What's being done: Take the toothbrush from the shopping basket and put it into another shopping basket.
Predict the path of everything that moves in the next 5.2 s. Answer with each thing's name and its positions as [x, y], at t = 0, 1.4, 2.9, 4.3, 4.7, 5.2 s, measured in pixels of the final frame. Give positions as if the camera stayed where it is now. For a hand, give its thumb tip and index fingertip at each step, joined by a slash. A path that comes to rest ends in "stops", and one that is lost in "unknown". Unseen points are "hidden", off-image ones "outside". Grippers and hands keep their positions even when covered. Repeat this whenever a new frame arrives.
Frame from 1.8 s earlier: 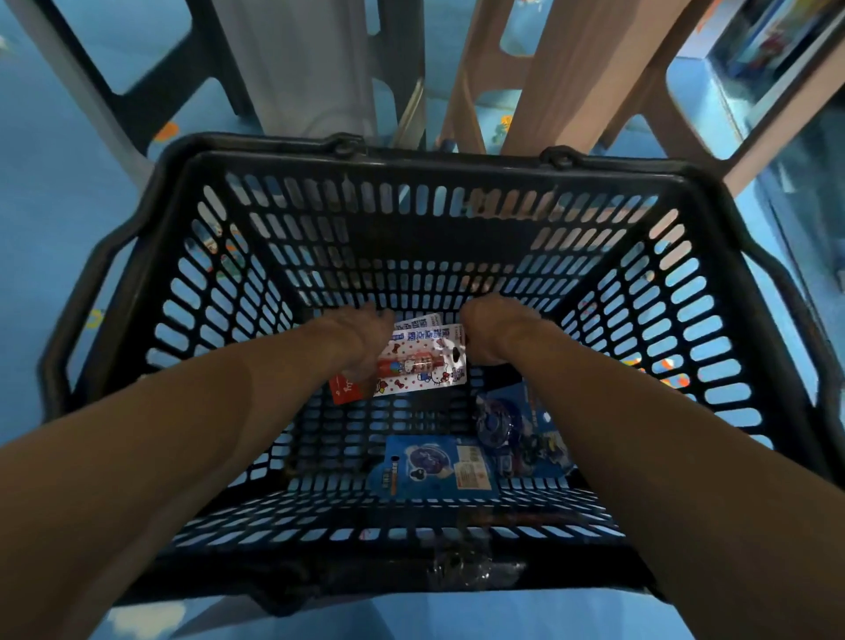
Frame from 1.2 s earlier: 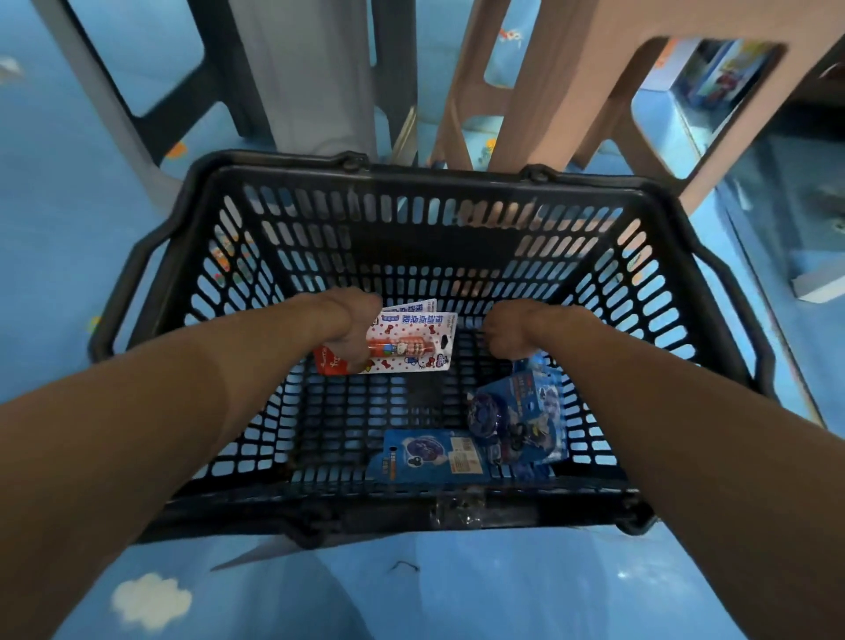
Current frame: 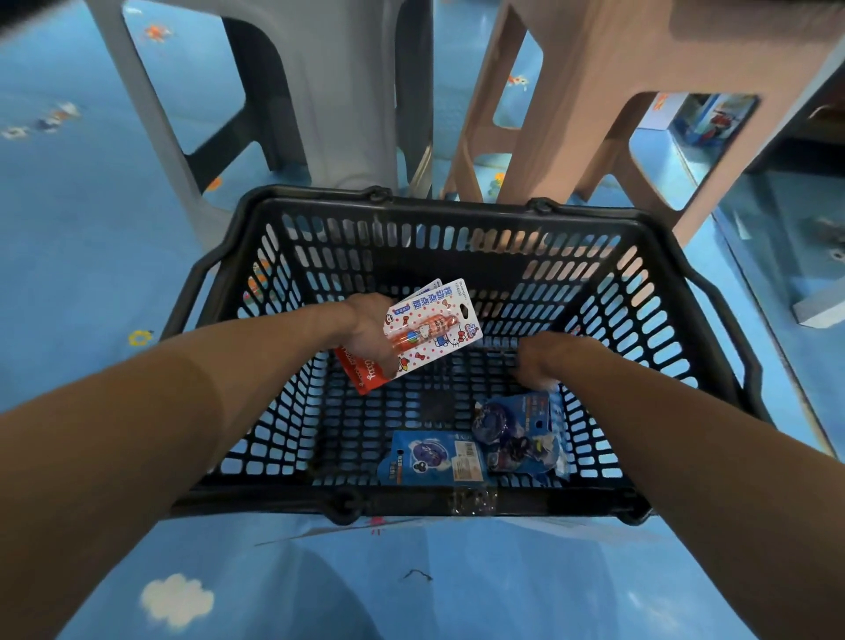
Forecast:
red Hello Kitty toothbrush packs: [412, 337] [417, 273] [378, 247] [512, 190] [549, 165] hidden
blue Hello Kitty toothbrush pack: hidden [460, 297] [456, 254] [456, 234] [466, 228] hidden
left hand: [393, 377]/[393, 333] [437, 317]/[439, 296] [409, 242]/[385, 235] [434, 223]/[459, 235] [435, 198]/[466, 242] unknown
right hand: [539, 373]/[536, 369] [483, 297]/[472, 177] [467, 317]/[463, 333] [443, 199]/[459, 208] [515, 153]/[496, 199] unknown

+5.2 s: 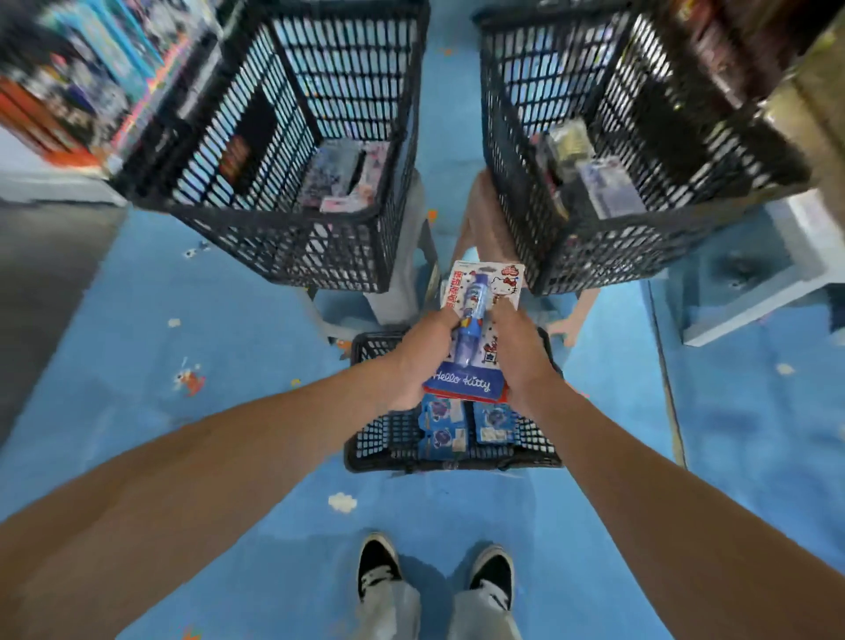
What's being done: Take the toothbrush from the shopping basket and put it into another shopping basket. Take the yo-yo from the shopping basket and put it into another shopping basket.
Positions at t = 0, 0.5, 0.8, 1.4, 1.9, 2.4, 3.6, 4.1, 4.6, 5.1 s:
red Hello Kitty toothbrush packs: [456, 396] [401, 130] [245, 101] [312, 230] [318, 238] [310, 219] hidden hidden hidden hidden
blue Hello Kitty toothbrush pack: [473, 327] outside [268, 4] [342, 193] [354, 217] [343, 207] hidden hidden hidden hidden
blue yo-yo pack: [442, 441] [442, 441] [442, 441] [442, 441] [442, 441] [442, 441] hidden [444, 441] [446, 437] [436, 403]
left hand: [459, 315]/[479, 340] outside/[426, 14] outside/[274, 12] [333, 176]/[342, 205] [337, 214]/[346, 226] [337, 195]/[340, 201] [450, 424]/[443, 419] [432, 440]/[422, 440] [429, 434]/[432, 436] [427, 397]/[440, 396]
right hand: [489, 301]/[474, 300] outside [277, 14]/[280, 18] [347, 184]/[340, 186] [362, 200]/[364, 211] [353, 168]/[344, 159] [476, 421]/[472, 429] [453, 425]/[446, 394] [448, 430]/[437, 389] [448, 417]/[441, 394]

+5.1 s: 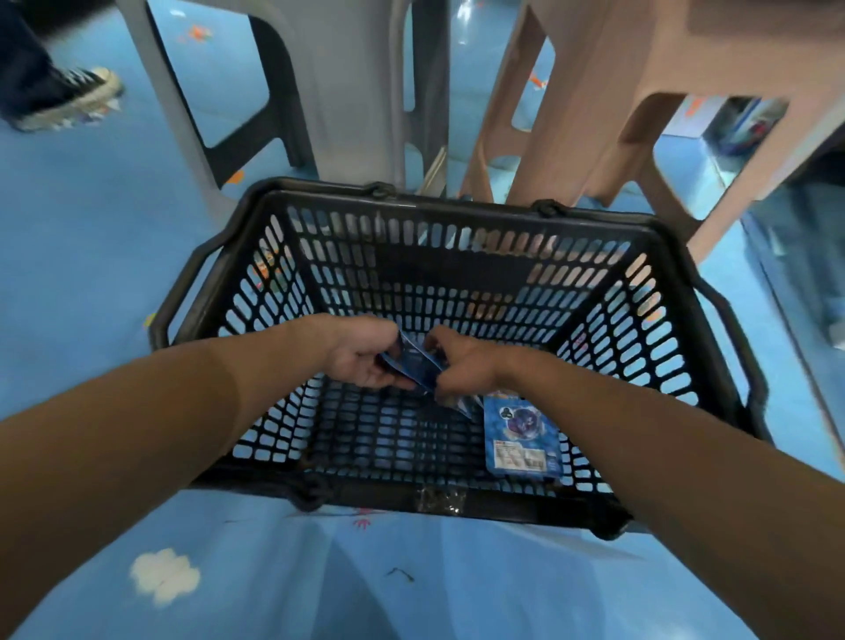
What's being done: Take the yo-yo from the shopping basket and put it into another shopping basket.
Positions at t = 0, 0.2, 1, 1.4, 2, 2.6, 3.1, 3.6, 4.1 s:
blue yo-yo pack: [412, 369] [417, 347] [433, 347] [377, 351] [377, 357] [369, 324] [479, 398] [523, 405] [523, 405]
blue yo-yo pack: [420, 356] [422, 337] [443, 311] [391, 335] [390, 341] [368, 290] [428, 378] [437, 389] [440, 418]
blue yo-yo pack: [523, 434] [523, 434] [523, 434] [524, 439] [460, 364] [441, 284] [399, 300] [377, 345] [406, 357]
left hand: [395, 359]/[423, 362] [408, 340]/[430, 347] [445, 341]/[446, 324] [397, 359]/[395, 341] [401, 361]/[395, 345] [397, 312]/[400, 301] [383, 256]/[404, 288] [370, 326]/[373, 333] [406, 334]/[414, 328]
right hand: [435, 402]/[425, 356] [419, 401]/[414, 354] [433, 311]/[432, 326] [463, 396]/[471, 393] [479, 360]/[483, 348] [477, 308]/[491, 287] [439, 315]/[437, 304] [488, 363]/[503, 360] [455, 390]/[459, 389]

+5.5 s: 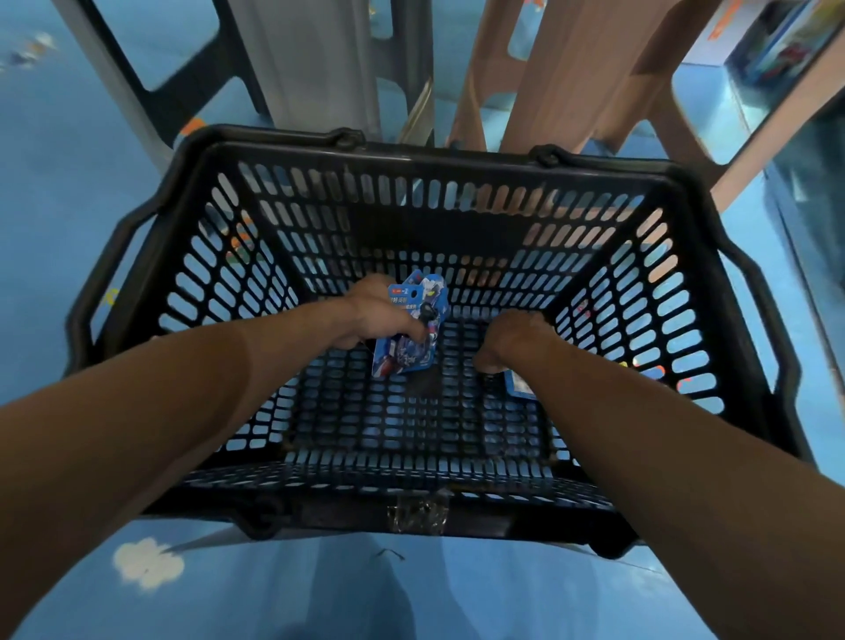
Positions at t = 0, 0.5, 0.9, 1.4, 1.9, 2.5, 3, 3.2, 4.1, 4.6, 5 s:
blue yo-yo pack: [522, 379] [470, 311] [469, 242] hidden hidden hidden hidden outside outside outside outside
blue yo-yo pack: [404, 330] [399, 321] [415, 277] hidden hidden hidden hidden hidden hidden hidden hidden
blue yo-yo pack: [426, 298] [375, 289] hidden hidden hidden hidden hidden hidden hidden hidden hidden
left hand: [422, 342]/[415, 323] [420, 305]/[417, 301] [466, 142]/[489, 237] unknown
right hand: [486, 361]/[508, 337] [491, 280]/[486, 285] [498, 206]/[485, 234] unknown

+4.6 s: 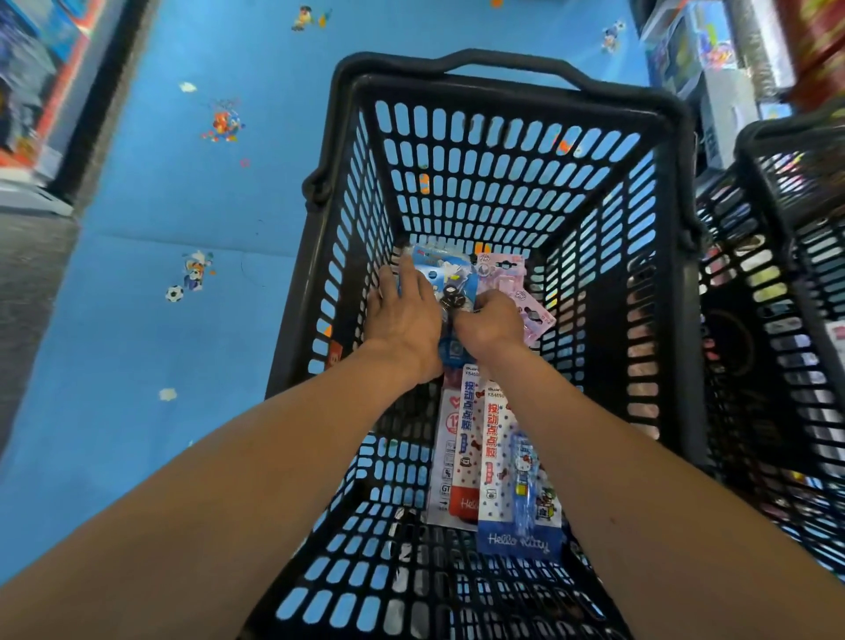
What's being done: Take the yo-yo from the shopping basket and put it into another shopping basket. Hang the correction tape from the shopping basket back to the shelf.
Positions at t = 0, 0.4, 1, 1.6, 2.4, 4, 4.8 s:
blue yo-yo pack: [446, 297] [443, 299] [447, 303] [451, 313] [457, 329] stops
stack of white correction tape packs: [837, 340] [837, 340] [837, 340] [837, 340] [837, 340] [838, 386] [820, 391]
left hand: [426, 364]/[412, 267] [421, 362]/[403, 282] [429, 369]/[408, 280] [529, 356]/[489, 285] outside outside [831, 385]/[831, 390]
right hand: [457, 315]/[468, 309] [452, 318]/[465, 311] [465, 328]/[472, 311] [559, 327]/[544, 315] outside [831, 382]/[828, 368] [821, 381]/[800, 377]

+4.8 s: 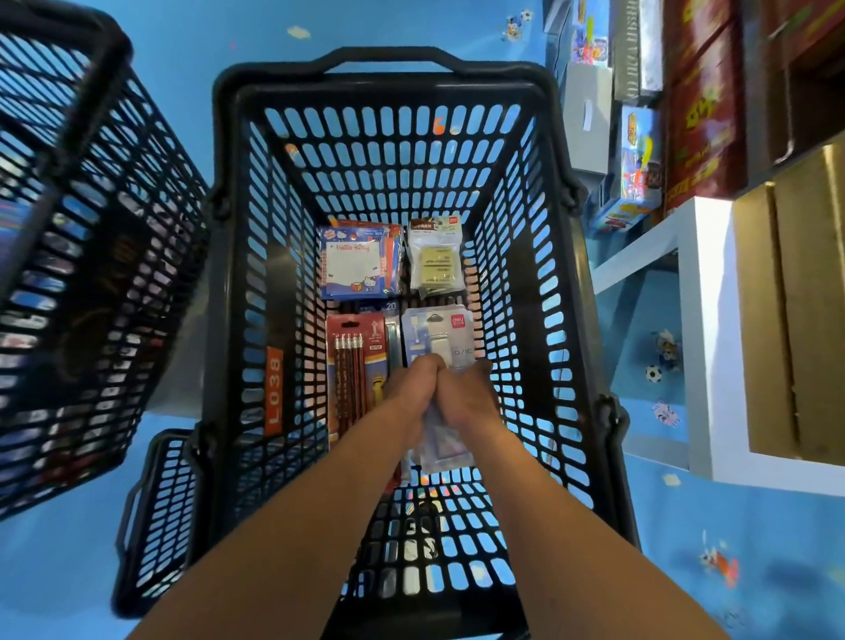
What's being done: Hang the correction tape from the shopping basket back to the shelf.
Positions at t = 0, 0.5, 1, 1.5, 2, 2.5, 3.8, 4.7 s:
stack of white correction tape packs: [441, 376] [442, 377] [446, 377] [436, 347] [309, 384] outside hidden hidden
left hand: [443, 370]/[454, 376] [440, 367]/[455, 372] [445, 360]/[466, 361] [436, 333]/[458, 324] [274, 349]/[321, 313] outside unknown
right hand: [431, 364]/[460, 365] [429, 369]/[459, 367] [441, 373]/[442, 367] [425, 347]/[442, 320] [269, 429]/[274, 390] outside unknown

